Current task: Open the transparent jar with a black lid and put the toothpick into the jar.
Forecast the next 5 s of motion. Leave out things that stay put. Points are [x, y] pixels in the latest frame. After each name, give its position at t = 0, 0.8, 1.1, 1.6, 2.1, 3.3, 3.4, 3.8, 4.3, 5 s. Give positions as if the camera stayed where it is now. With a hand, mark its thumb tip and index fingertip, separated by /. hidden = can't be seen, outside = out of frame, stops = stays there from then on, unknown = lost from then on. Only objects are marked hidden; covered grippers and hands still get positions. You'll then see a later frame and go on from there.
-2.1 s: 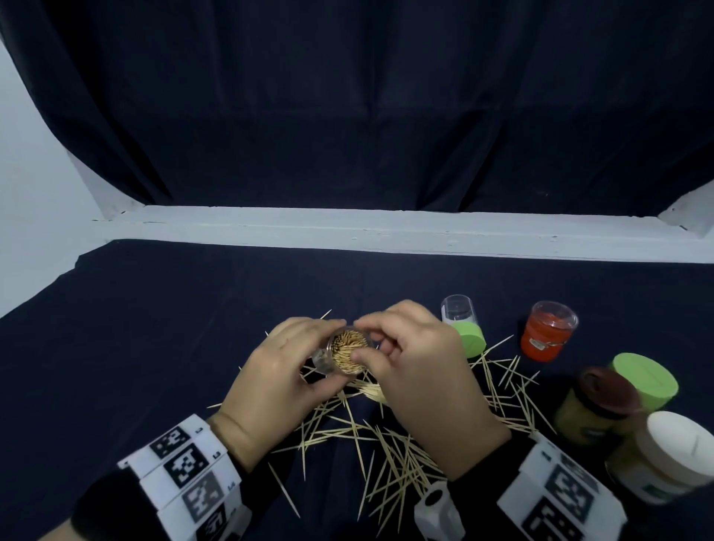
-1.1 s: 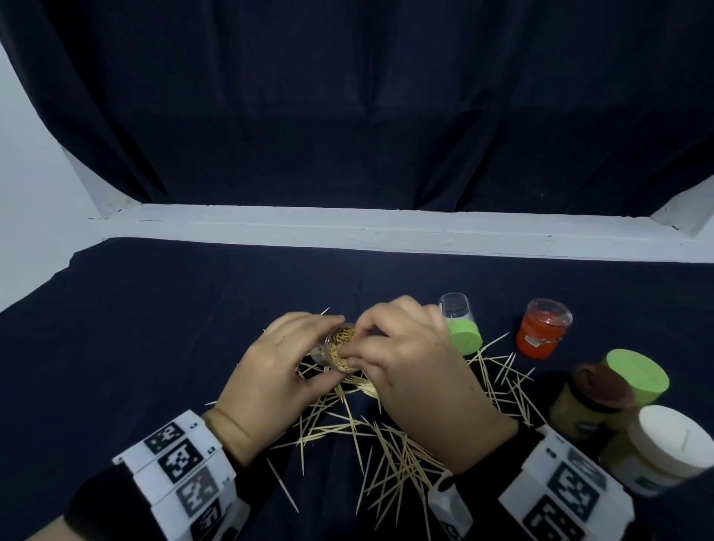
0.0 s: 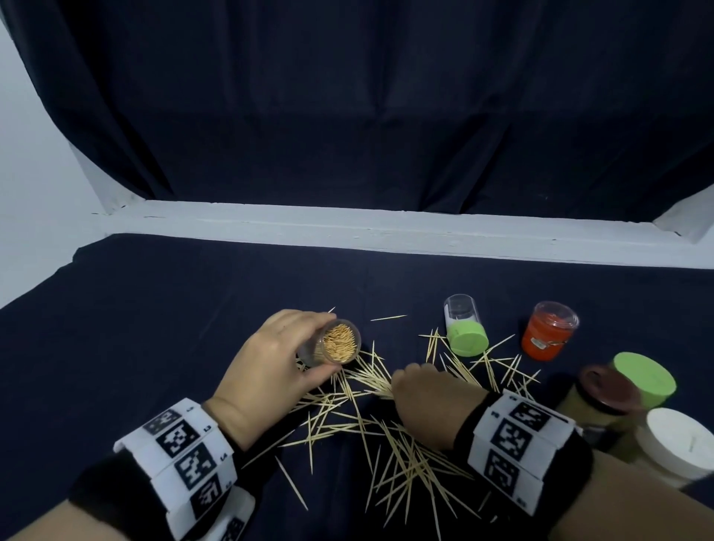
transparent toothpick jar (black-lid jar): [332, 344] [341, 357] [342, 361] [340, 357] [339, 350] [340, 361] [339, 360] [347, 351] [346, 359] [349, 357]
bunch of toothpicks: [377, 383] [363, 350] [354, 352] [356, 349] [357, 343] [355, 359] [350, 359] [361, 350] [359, 360] [361, 360]
left hand: [338, 373]/[334, 321] [351, 383]/[349, 334] [359, 387]/[353, 338] [352, 385]/[348, 336] [355, 379]/[344, 327] [365, 381]/[360, 331] [365, 380]/[360, 332] [365, 376]/[358, 323] [369, 381]/[362, 329] [369, 381]/[363, 328]
right hand: [408, 388]/[400, 379] [390, 356]/[386, 350] [371, 363]/[369, 344] [358, 341]/[345, 334] [376, 336]/[359, 345] [356, 352]/[346, 349] [351, 361]/[343, 351] [373, 351]/[362, 341] [353, 344]/[346, 343] [367, 357]/[370, 362]

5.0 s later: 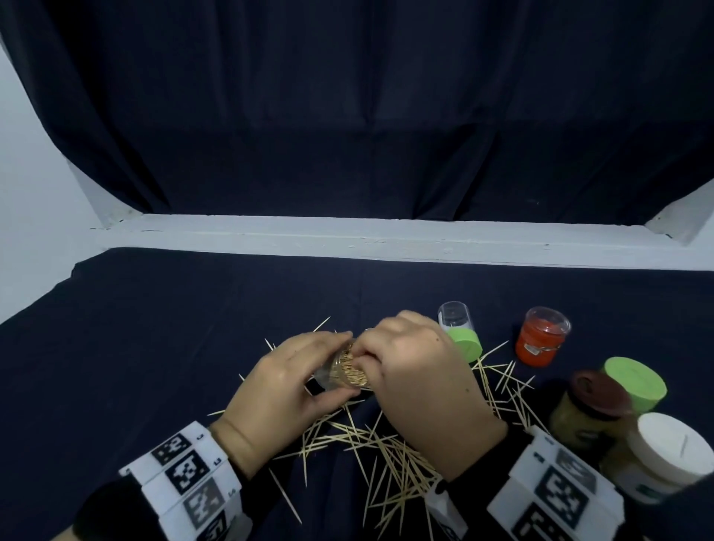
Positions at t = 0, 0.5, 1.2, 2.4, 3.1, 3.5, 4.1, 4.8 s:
bunch of toothpicks: hidden hidden hidden [460, 441] [460, 441] [460, 441] [412, 436] [407, 436]
left hand: [360, 392]/[354, 338] [353, 382]/[348, 329] [353, 381]/[350, 332] [349, 392]/[345, 340] [353, 394]/[352, 342] [347, 382]/[344, 338] stops
right hand: [358, 367]/[361, 372] [364, 348]/[366, 354] [353, 366]/[348, 370] [451, 488]/[472, 411] [474, 405]/[477, 376] [447, 401]/[427, 366] [409, 421]/[413, 403] [405, 451]/[418, 416]

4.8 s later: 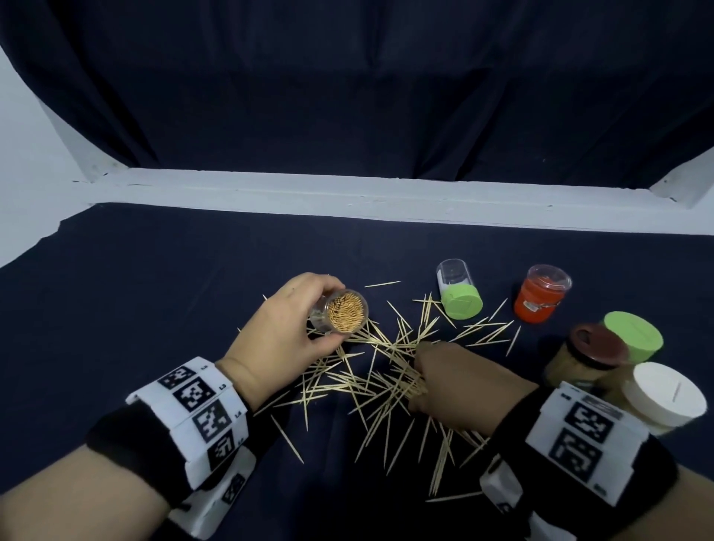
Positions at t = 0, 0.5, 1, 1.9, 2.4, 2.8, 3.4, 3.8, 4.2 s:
transparent toothpick jar (black-lid jar): [339, 312] [339, 314] [340, 317] [346, 328] [341, 319] [341, 322] [340, 334] [343, 325] [345, 323]
bunch of toothpicks: [408, 382] [412, 376] [413, 359] [365, 323] [360, 310] [349, 314] [348, 326] [366, 306] [369, 310]
left hand: [347, 332]/[345, 292] [348, 333]/[345, 295] [350, 337]/[348, 300] [349, 348]/[358, 308] [351, 348]/[346, 297] [351, 350]/[350, 304] [362, 349]/[364, 309] [356, 351]/[354, 300] [359, 350]/[355, 302]
right hand: [404, 399]/[417, 367] [427, 395]/[427, 370] [447, 390]/[434, 365] [387, 332]/[380, 333] [388, 319]/[386, 338] [378, 323]/[379, 341] [365, 327]/[370, 281] [377, 318]/[359, 290] [365, 320]/[354, 303]

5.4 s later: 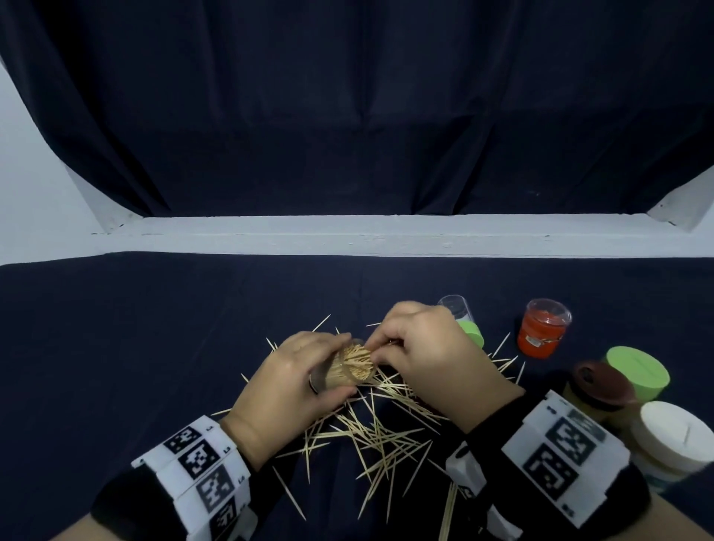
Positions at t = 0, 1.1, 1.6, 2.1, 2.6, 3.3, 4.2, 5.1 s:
transparent toothpick jar (black-lid jar): [343, 366] [336, 360] [338, 355] [328, 344] [326, 345] [329, 352] [430, 342] [478, 362]
black lid: hidden hidden hidden hidden hidden hidden [646, 516] [607, 396]
left hand: [358, 391]/[354, 340] [361, 381]/[352, 334] [356, 376]/[347, 330] [344, 364]/[333, 319] [345, 366]/[336, 321] [353, 374]/[341, 325] [449, 361]/[432, 304] [501, 391]/[491, 336]
right hand: [367, 354]/[360, 349] [347, 377]/[347, 367] [351, 348]/[346, 345] [368, 372]/[335, 343] [369, 377]/[338, 341] [371, 378]/[336, 345] [630, 404]/[599, 395] [591, 430]/[576, 367]

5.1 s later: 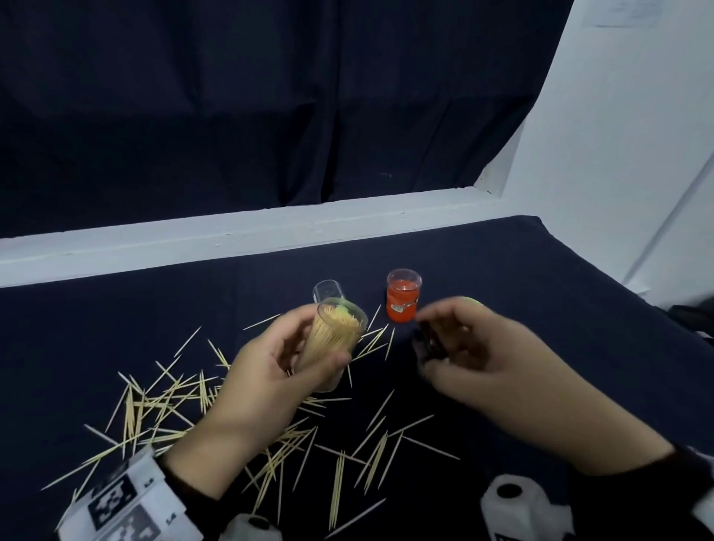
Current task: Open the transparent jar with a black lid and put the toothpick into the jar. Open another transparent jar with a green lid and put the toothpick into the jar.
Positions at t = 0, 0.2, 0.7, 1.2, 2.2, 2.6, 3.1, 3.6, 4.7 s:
transparent toothpick jar (black-lid jar): [331, 341] [334, 341] [346, 371] [363, 395] [429, 402] [428, 404] hidden hidden [429, 395]
black lid: [428, 344] [393, 316] [383, 339] [401, 362] [438, 374] [441, 378] hidden hidden [440, 370]
transparent jar with white label (green-lid jar): [328, 292] [328, 292] [328, 292] [328, 292] [328, 292] [328, 292] [332, 306] [291, 326] [283, 341]
green lid: [339, 311] [339, 311] [339, 311] [339, 311] [339, 311] [339, 311] [339, 322] [337, 321] [488, 419]
left hand: [352, 362]/[342, 313] [357, 371]/[349, 303] [361, 393]/[374, 359] [386, 413]/[387, 400] [356, 465]/[370, 415] [307, 335]/[315, 298] [327, 305]/[348, 289] [321, 355]/[314, 310] [307, 378]/[299, 343]
right hand: [420, 375]/[405, 325] [378, 340]/[367, 289] [362, 357]/[341, 309] [391, 389]/[363, 328] [412, 389]/[406, 350] [414, 388]/[399, 338] [375, 353]/[373, 321] [304, 326]/[311, 277] [462, 475]/[434, 411]

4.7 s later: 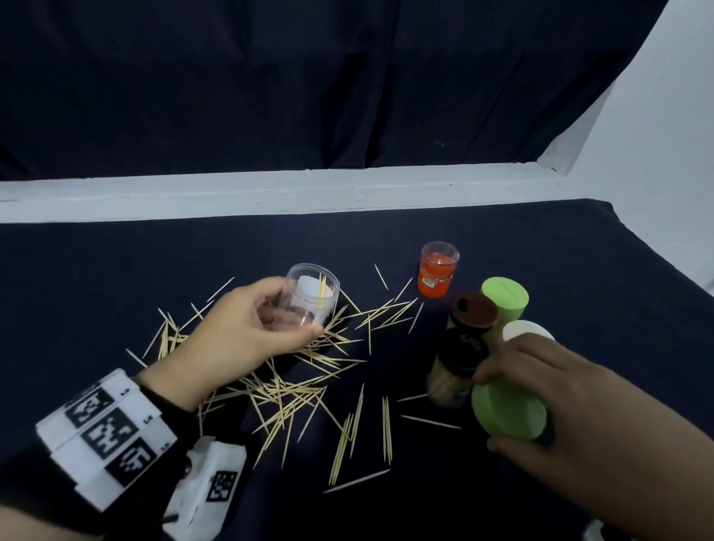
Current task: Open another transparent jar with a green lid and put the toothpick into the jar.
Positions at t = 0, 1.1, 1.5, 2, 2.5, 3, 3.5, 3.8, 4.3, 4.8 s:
transparent jar with white label (green-lid jar): [305, 298] [246, 328] [196, 340] [193, 344] [97, 351] [4, 324] [57, 279] [59, 286] [54, 294] [36, 298]
green lid: [509, 408] [493, 431] hidden hidden hidden hidden hidden hidden hidden hidden
bunch of toothpicks: [329, 351] [329, 351] [329, 351] [329, 351] [329, 351] [329, 351] [297, 355] [312, 355] [310, 360] [302, 353]
left hand: [322, 336]/[320, 302] [296, 363]/[295, 312] [268, 363]/[267, 315] [267, 373]/[253, 329] [206, 368]/[191, 330] [134, 342]/[128, 311] [163, 294]/[148, 268] [154, 295]/[136, 272] [146, 309]/[134, 285] [139, 314]/[133, 285]

